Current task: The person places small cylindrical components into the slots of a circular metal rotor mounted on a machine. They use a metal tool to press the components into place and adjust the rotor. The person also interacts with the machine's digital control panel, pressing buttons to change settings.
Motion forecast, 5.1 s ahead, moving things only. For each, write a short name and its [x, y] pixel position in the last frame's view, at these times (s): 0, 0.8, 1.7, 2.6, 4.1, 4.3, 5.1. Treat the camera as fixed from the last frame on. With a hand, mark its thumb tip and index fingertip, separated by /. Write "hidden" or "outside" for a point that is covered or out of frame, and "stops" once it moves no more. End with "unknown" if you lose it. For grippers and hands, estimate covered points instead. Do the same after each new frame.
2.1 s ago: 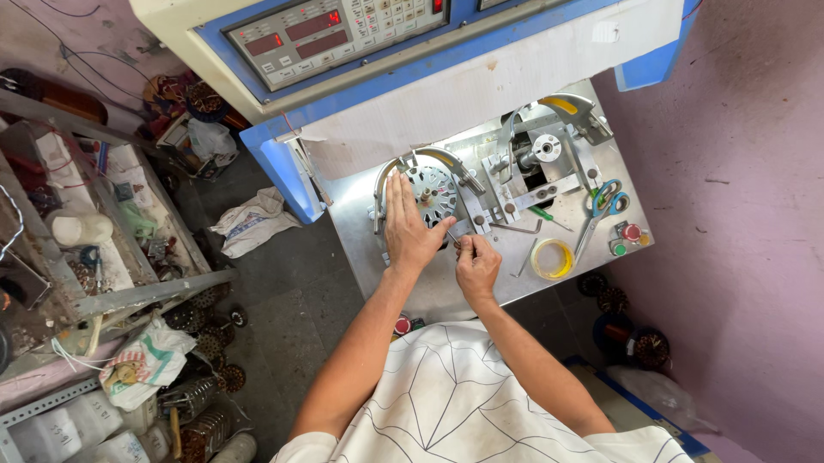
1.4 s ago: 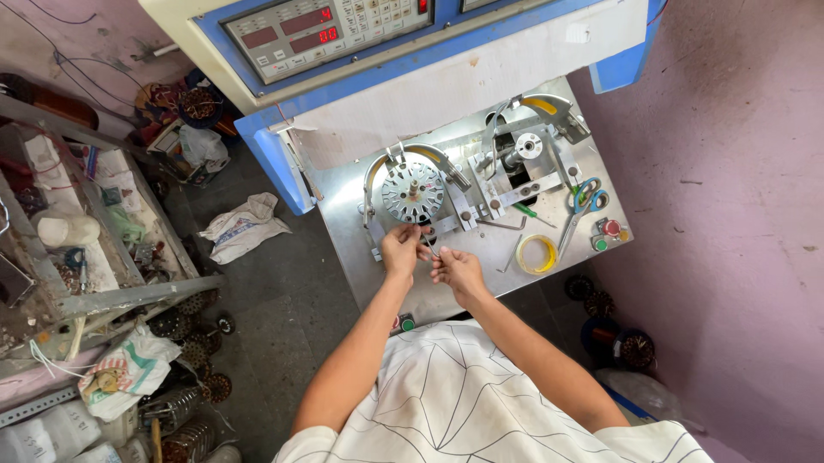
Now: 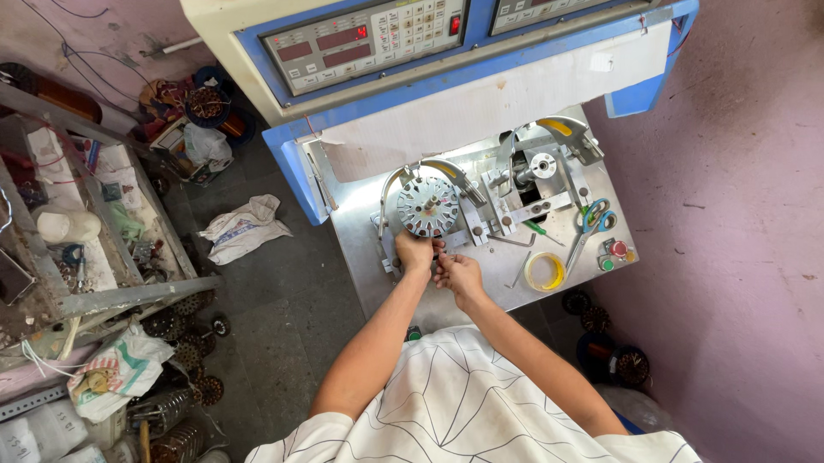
long silver Allen key: [436, 255] [470, 286] hidden hidden hidden hidden [469, 282]
round slotted metal rotor: [427, 206] [427, 206] [421, 207] [419, 194] [403, 173] [414, 178] [414, 178]
left hand: [429, 231]/[431, 229] [432, 266]/[410, 253] [413, 339]/[399, 326] [405, 335]/[387, 320] unknown
right hand: [442, 254]/[440, 262] [480, 299]/[500, 311] [408, 238]/[453, 199] [409, 226]/[451, 194] [390, 194]/[432, 167] [411, 210]/[446, 176] [546, 379]/[546, 373]

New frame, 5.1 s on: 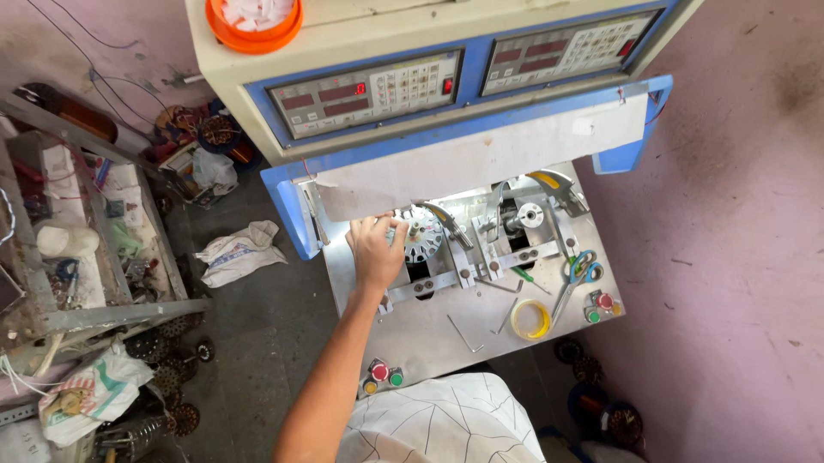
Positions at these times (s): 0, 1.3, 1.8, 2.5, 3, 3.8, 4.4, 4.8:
left hand: [404, 223]/[398, 224] [366, 249]/[377, 263] [365, 249]/[378, 263] [372, 252]/[381, 265] [373, 253]/[383, 266] [375, 253]/[383, 267] [375, 255]/[384, 268] [384, 254]/[388, 264]
right hand: [534, 440]/[535, 432] [397, 135]/[412, 93] [395, 135]/[408, 97] [400, 134]/[415, 88] [400, 131]/[410, 88] [389, 135]/[400, 93] [398, 136]/[421, 95] [399, 134]/[421, 90]

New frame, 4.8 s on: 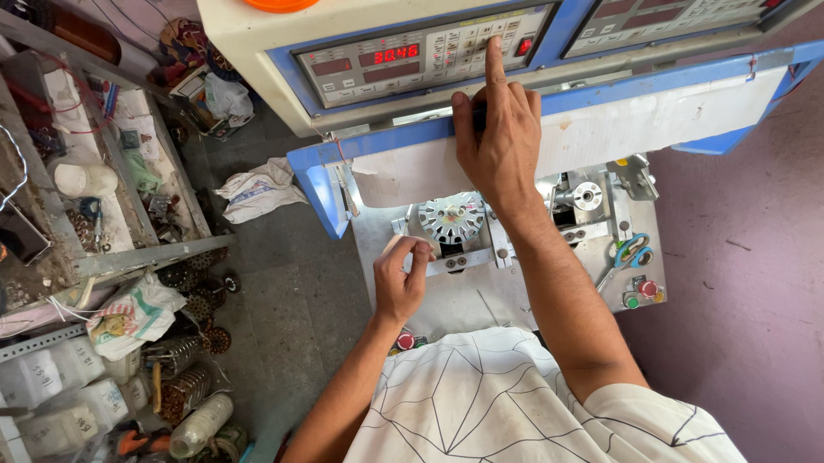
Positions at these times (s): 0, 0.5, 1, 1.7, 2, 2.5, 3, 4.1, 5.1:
long silver Allen key: [488, 309] [488, 309] [488, 309] [488, 309] [488, 309] [488, 309] [488, 309] [462, 254] [467, 249]
left hand: [426, 242]/[428, 250] [428, 237]/[431, 244] [418, 226]/[421, 235] [419, 224]/[422, 234] [420, 225]/[422, 235] [419, 225]/[423, 234] [420, 231]/[423, 235] [454, 214]/[456, 216] [447, 212]/[450, 212]
right hand: [460, 95]/[503, 38] [461, 94]/[501, 40] [461, 93]/[501, 40] [460, 92]/[499, 38] [461, 91]/[499, 39] [461, 92]/[499, 39] [470, 109]/[503, 61] [474, 250]/[476, 244] [473, 248]/[469, 261]

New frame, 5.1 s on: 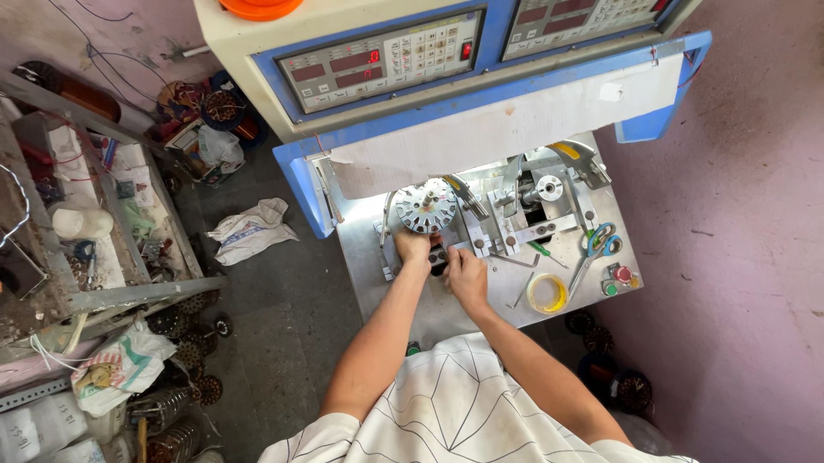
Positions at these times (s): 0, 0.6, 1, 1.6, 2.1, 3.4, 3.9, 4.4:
long silver Allen key: [445, 251] [442, 248] [459, 276] [477, 302] [472, 295] stops
round slotted metal rotor: [426, 206] [425, 212] [427, 223] stops
left hand: [426, 223]/[429, 223] [426, 230]/[428, 230] [414, 342]/[400, 333] [388, 359]/[401, 334] [407, 186]/[404, 183] [379, 238]/[379, 238] stops
right hand: [450, 248]/[448, 262] [450, 248]/[442, 259] [474, 279]/[470, 294] [490, 303]/[508, 313] [453, 300]/[456, 285] [399, 100]/[402, 53] stops

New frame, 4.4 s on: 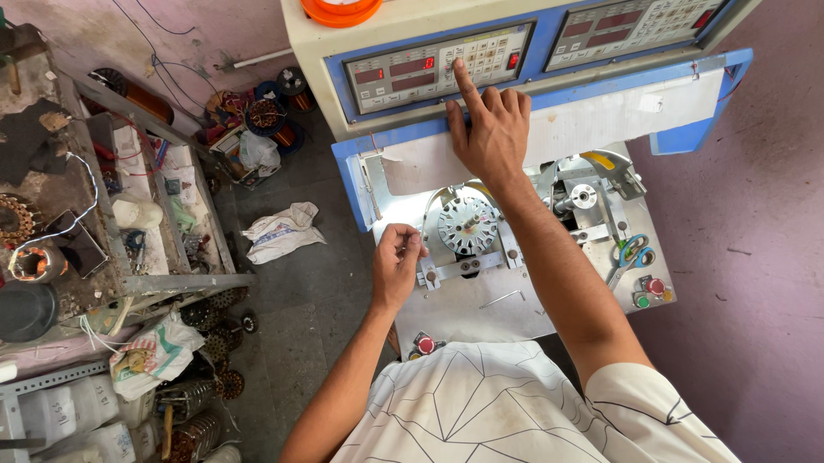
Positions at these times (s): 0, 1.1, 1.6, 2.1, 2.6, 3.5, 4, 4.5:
left hand: [418, 234]/[418, 237] [441, 193]/[438, 186] [455, 216]/[455, 212] [445, 211]/[447, 200] [450, 269]/[455, 271] [462, 258]/[462, 264] [467, 270]/[462, 277] [469, 269]/[464, 277]
right hand: [453, 102]/[461, 60] [455, 101]/[464, 58] [456, 100]/[465, 58] [455, 102]/[465, 57] [454, 103]/[463, 59] [489, 98]/[507, 67] [486, 91]/[514, 45] [489, 93]/[511, 50]

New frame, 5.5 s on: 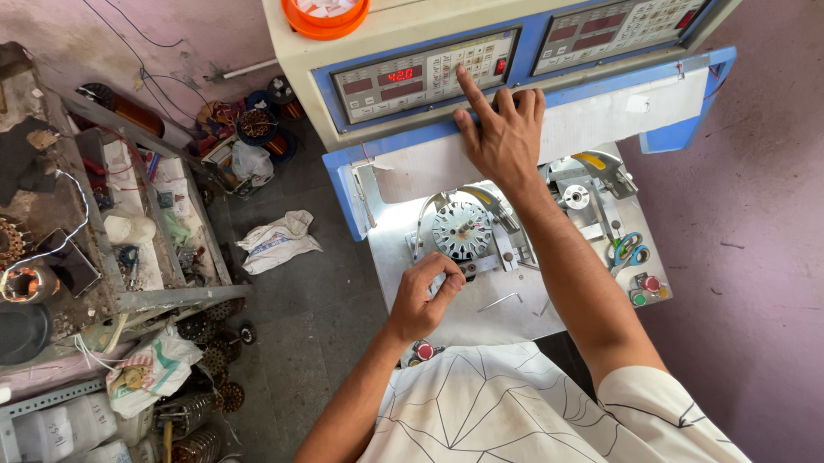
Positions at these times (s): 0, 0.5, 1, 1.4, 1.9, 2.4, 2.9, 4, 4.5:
right hand: [456, 111]/[461, 69] [458, 108]/[470, 65] [451, 117]/[456, 81] [450, 117]/[455, 80] [458, 115]/[477, 77] [460, 114]/[476, 77] [461, 112]/[477, 77] [456, 110]/[467, 78] [462, 110]/[477, 68]

